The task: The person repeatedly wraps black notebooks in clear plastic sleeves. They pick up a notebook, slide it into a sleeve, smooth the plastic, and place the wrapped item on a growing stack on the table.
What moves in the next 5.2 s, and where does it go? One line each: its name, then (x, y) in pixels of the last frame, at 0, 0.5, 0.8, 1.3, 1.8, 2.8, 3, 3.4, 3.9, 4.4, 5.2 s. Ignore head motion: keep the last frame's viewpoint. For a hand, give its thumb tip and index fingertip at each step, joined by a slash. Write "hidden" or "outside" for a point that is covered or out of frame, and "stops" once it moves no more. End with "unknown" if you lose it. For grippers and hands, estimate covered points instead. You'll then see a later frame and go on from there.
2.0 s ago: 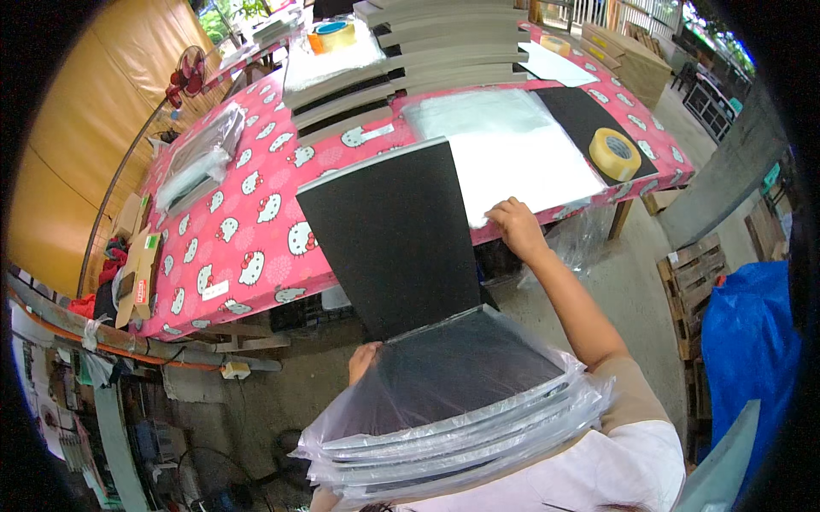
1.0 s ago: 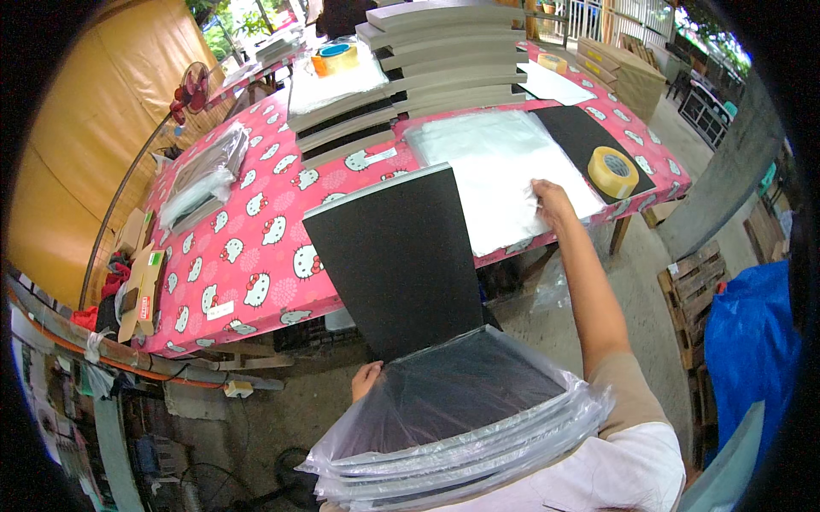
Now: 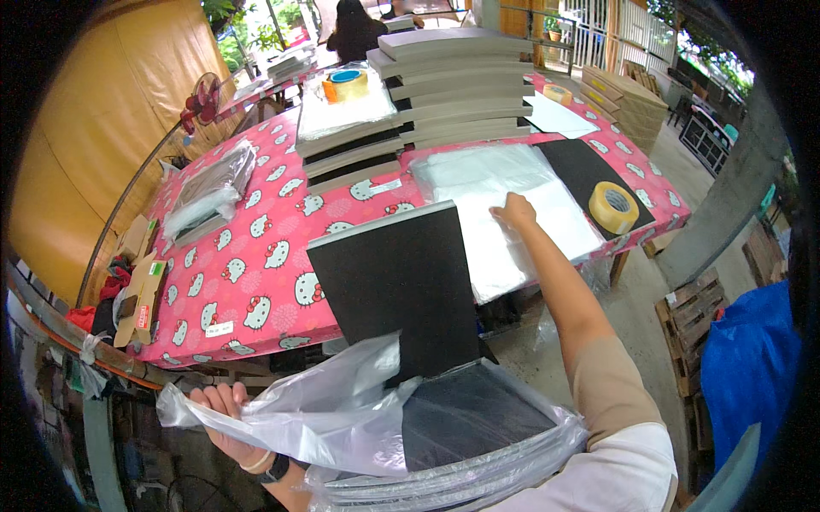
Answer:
clear plastic sleeve: (314, 410) (309, 381) (318, 371) (317, 353) (381, 327) (377, 340) (371, 338) (369, 334) (375, 333) (526, 259) (456, 384)
clear plastic sleeve: (314, 410) (309, 383) (317, 374) (318, 353) (397, 312) (401, 328) (396, 326) (392, 322) (388, 324) (282, 366) (318, 364)
clear plastic sleeve: (506, 220) (498, 207) (490, 184) (504, 209) stops
left hand: (195, 402)/(211, 409) (228, 402)/(238, 393) (243, 387)/(252, 380) (291, 349)/(287, 332) (384, 283)/(387, 274) (406, 309)/(401, 297) (395, 300)/(393, 285) (401, 303)/(405, 293) (356, 305)/(378, 316) (186, 419)/(173, 415) (325, 424)/(366, 424)
right hand: (499, 211)/(509, 205) (489, 187)/(492, 181) (479, 143)/(484, 128) (501, 196)/(510, 179) (428, 277)/(429, 274) (421, 290)/(432, 295) (416, 290)/(428, 302) (418, 287)/(428, 301) (421, 282)/(416, 293) (652, 195)/(638, 206) (543, 285)/(513, 275)

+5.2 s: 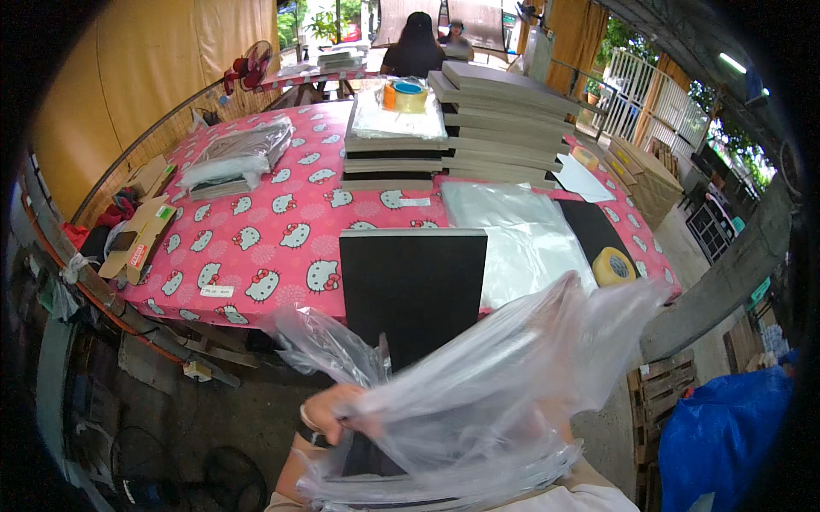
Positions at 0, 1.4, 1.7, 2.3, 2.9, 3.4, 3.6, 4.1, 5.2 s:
black and white board pack: (413, 294) (415, 316) (416, 344) (419, 348) (421, 432) (431, 430) stops
clear plastic sleeve: (493, 371) (417, 276) (420, 318) (419, 348) (421, 432) (431, 430) stops
clear plastic sleeve: (331, 346) (360, 319) (357, 347) (366, 394) (243, 326) (322, 291) (325, 292) (360, 318) (384, 347)
left hand: (324, 406)/(362, 414) (346, 256)/(346, 228) (333, 301)/(329, 300) (358, 373)/(358, 374) (198, 283)/(190, 272) (401, 277)/(419, 258) (408, 287)/(425, 264) (421, 304)/(427, 300) (419, 354)/(418, 350)
right hand: (554, 315)/(531, 302) (488, 261)/(486, 230) (507, 296)/(502, 294) (478, 366)/(477, 363) (459, 414)/(429, 413) (433, 300)/(428, 300) (444, 292)/(433, 293) (433, 300)/(435, 308) (431, 324)/(433, 330)

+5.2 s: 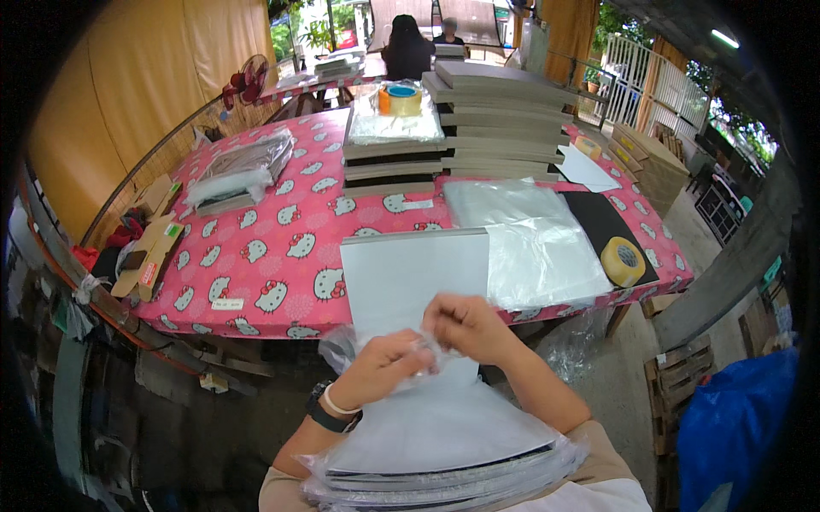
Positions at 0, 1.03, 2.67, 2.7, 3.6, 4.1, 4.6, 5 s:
black and white board pack: (413, 284) (413, 284) (427, 349) (424, 352) (434, 435) (434, 423) stops
clear plastic sleeve: (384, 352) (469, 325) (431, 323) (428, 325) (433, 435) (433, 418) (426, 423) (427, 423)
clear plastic sleeve: (528, 246) (528, 246) (528, 246) (528, 246) (528, 246) (528, 246) (549, 243) (543, 247)
left hand: (419, 357)/(419, 353) (331, 352)/(384, 343) (325, 305)/(333, 310) (323, 301)/(335, 304) (358, 387)/(351, 386) (386, 419)/(402, 410) (359, 397)/(369, 398) (361, 394)/(368, 397)
right hand: (429, 327)/(432, 332) (536, 280)/(525, 255) (516, 305)/(507, 303) (518, 307)/(509, 305) (476, 367)/(479, 366) (458, 422)/(435, 418) (502, 304)/(497, 297) (513, 274)/(513, 280)

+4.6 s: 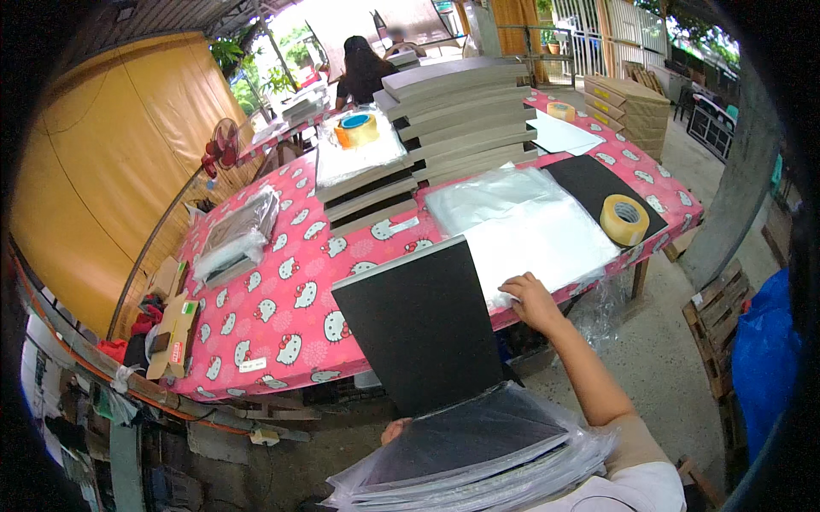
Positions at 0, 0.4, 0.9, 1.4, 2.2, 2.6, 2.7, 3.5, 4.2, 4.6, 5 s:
black and white board pack: (468, 433) (469, 432) (472, 441) (447, 452) stops
clear plastic sleeve: (468, 433) (469, 432) (472, 441) (447, 452) stops
clear plastic sleeve: (523, 237) (526, 239) (526, 240) (512, 288) (433, 356) (417, 366) (416, 363) (407, 361) (371, 409) (362, 385) (401, 300)
left hand: (397, 422)/(408, 421) (400, 419)/(408, 420) (399, 419)/(405, 419) (427, 354)/(414, 313) (407, 324)/(413, 317) (401, 331)/(411, 330) (407, 332)/(417, 330) (363, 357)/(390, 354) (281, 370)/(290, 351) (273, 385)/(285, 358) (338, 314)/(324, 289)
right hand: (509, 302)/(503, 296) (516, 268)/(518, 274) (541, 246)/(539, 241) (416, 327)/(401, 316) (435, 321)/(440, 323) (430, 320)/(437, 331) (430, 320)/(439, 332) (475, 289)/(471, 307) (499, 424)/(493, 427) (520, 405)/(489, 413) (481, 263)/(469, 237)

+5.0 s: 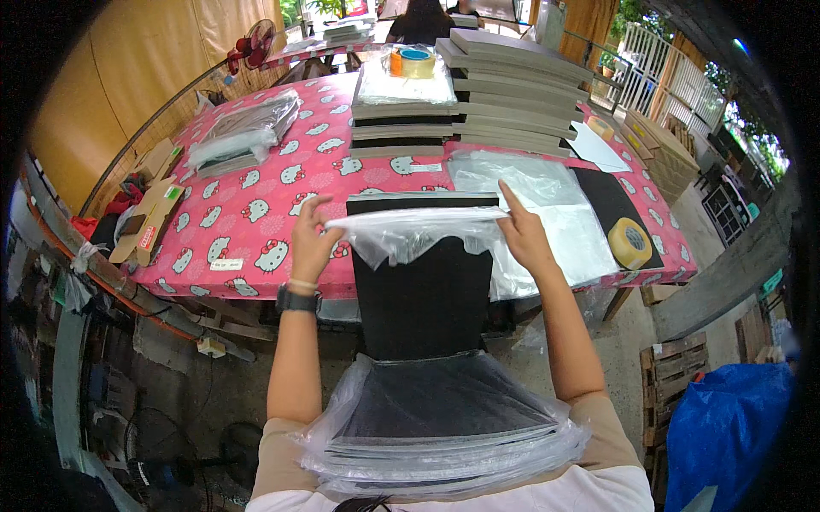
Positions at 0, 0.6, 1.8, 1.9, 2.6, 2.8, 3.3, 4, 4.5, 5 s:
black and white board pack: (423, 282) (425, 302) (425, 296) (430, 295) (428, 343) (436, 397) (436, 411) (431, 417) stops
clear plastic sleeve: (416, 233) (429, 259) (428, 267) (432, 273) (429, 339) (436, 398) (436, 412) (429, 421) stops
clear plastic sleeve: (545, 218) (545, 218) (545, 218) (545, 218) (545, 218) (545, 218) (545, 218) (545, 218) (540, 234) (536, 235)
left hand: (342, 229)/(335, 200) (330, 237)/(342, 236) (322, 239)/(334, 238) (333, 259)/(344, 260) (353, 349)/(364, 349) (367, 364)/(369, 367) (363, 350)/(361, 355) (386, 407)/(405, 396) (362, 361)/(362, 362) (361, 362)/(360, 362)
right hand: (502, 224)/(498, 197) (514, 249)/(504, 248) (519, 287)/(514, 282) (512, 301)/(509, 298) (495, 343)/(491, 343) (488, 354)/(488, 357) (482, 337)/(482, 336) (472, 413)/(442, 402) (519, 298)/(519, 290) (568, 228)/(566, 228)

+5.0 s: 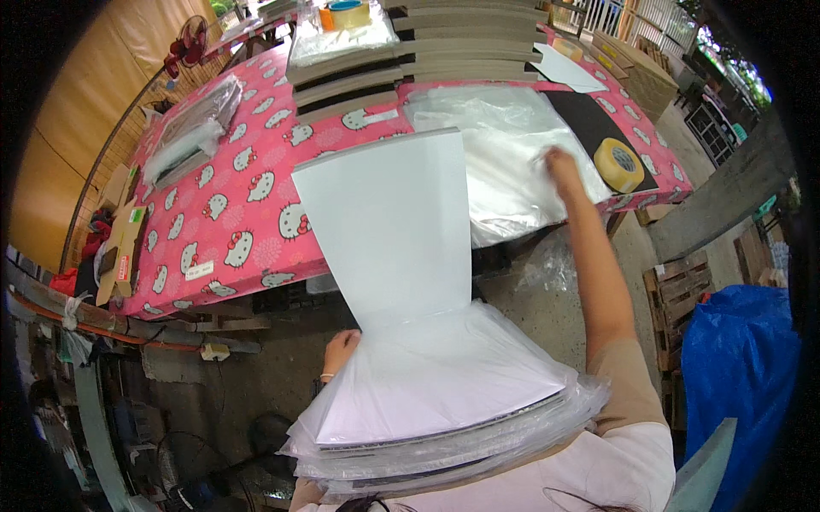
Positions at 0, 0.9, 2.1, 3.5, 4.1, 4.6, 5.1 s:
clear plastic sleeve: (510, 169) (370, 262) (376, 283) (393, 292) (377, 289) (535, 201) (326, 351)
clear plastic sleeve: (510, 169) (368, 263) (399, 272) (403, 283) (379, 282) (248, 312) (277, 284)
left hand: (355, 334)/(355, 333) (244, 295)/(254, 283) (388, 222)/(390, 226) (388, 239)/(395, 230) (342, 260)/(357, 255) (171, 355)/(163, 345) (259, 290)/(279, 274)
right hand: (547, 155)/(545, 156) (488, 169)/(497, 148) (407, 213)/(418, 224) (412, 223)/(421, 233) (410, 226)/(411, 238) (626, 159)/(614, 161) (484, 364)/(476, 363)

